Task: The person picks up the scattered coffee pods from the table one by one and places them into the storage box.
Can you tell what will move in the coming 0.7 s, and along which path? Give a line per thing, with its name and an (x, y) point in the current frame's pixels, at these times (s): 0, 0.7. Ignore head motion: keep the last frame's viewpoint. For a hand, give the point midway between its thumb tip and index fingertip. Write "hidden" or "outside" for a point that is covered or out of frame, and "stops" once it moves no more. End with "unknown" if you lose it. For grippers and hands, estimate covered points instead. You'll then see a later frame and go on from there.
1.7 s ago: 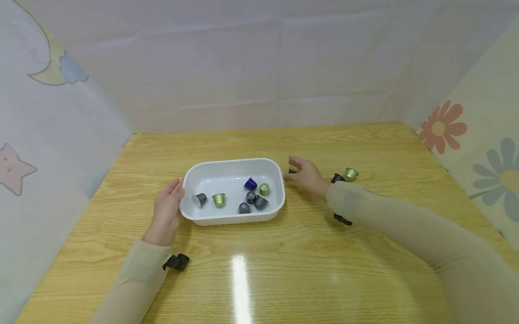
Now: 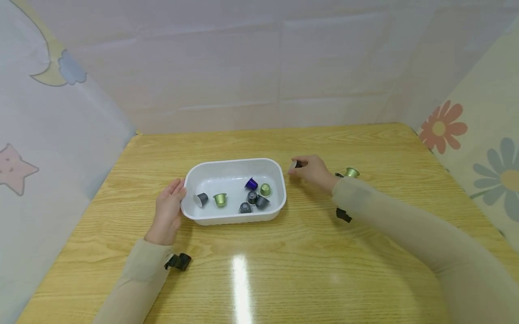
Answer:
dark gray coffee pod with silver lid: (295, 166) (293, 155)
right hand: (296, 165) (293, 154)

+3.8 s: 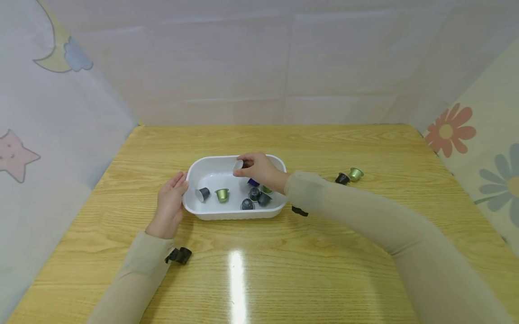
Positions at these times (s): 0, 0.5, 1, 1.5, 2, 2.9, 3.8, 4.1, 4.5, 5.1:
dark gray coffee pod with silver lid: (240, 166) (240, 185) stops
right hand: (240, 166) (237, 171) (255, 168) (274, 167) (288, 166) (311, 165) (339, 163) (347, 166) (349, 170) (345, 176)

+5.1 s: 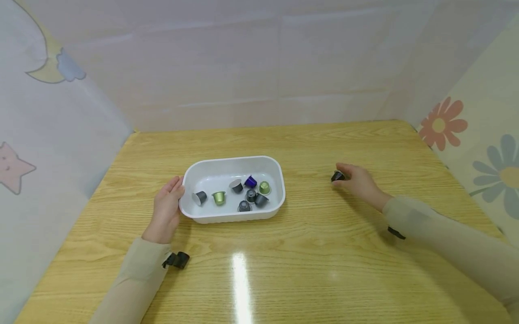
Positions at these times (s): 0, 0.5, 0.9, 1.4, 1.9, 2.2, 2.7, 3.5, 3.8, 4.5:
black coffee pod: (338, 177) (338, 177) (337, 178) (333, 175) (329, 168) (323, 165) (313, 163) (299, 159) (291, 159) (282, 159)
right hand: (340, 173) (337, 176) (337, 177) (332, 173) (329, 167) (323, 164) (313, 162) (298, 158) (292, 158) (283, 158)

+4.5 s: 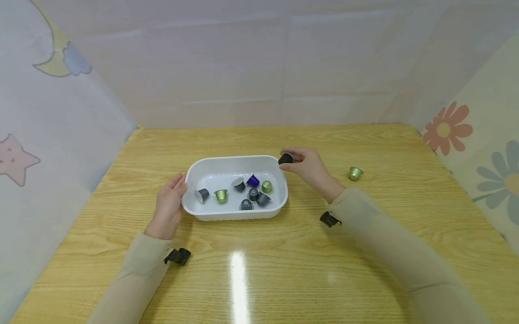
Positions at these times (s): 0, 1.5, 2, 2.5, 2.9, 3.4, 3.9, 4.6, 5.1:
black coffee pod: (285, 159) (270, 171) (261, 176) stops
right hand: (286, 158) (272, 156) (297, 156) (324, 159) (335, 161) (343, 163) (352, 163) (356, 171) (355, 172)

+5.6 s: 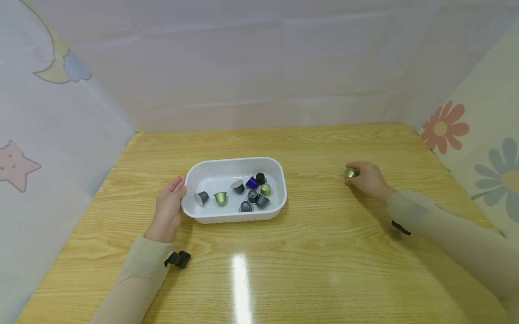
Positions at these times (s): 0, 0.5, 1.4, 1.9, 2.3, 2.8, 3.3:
green coffee pod: (350, 173) (343, 174) (324, 175) (311, 173) (297, 172) (280, 175) (263, 182)
right hand: (352, 174) (343, 175) (324, 175) (311, 174) (297, 174) (281, 177) (262, 183)

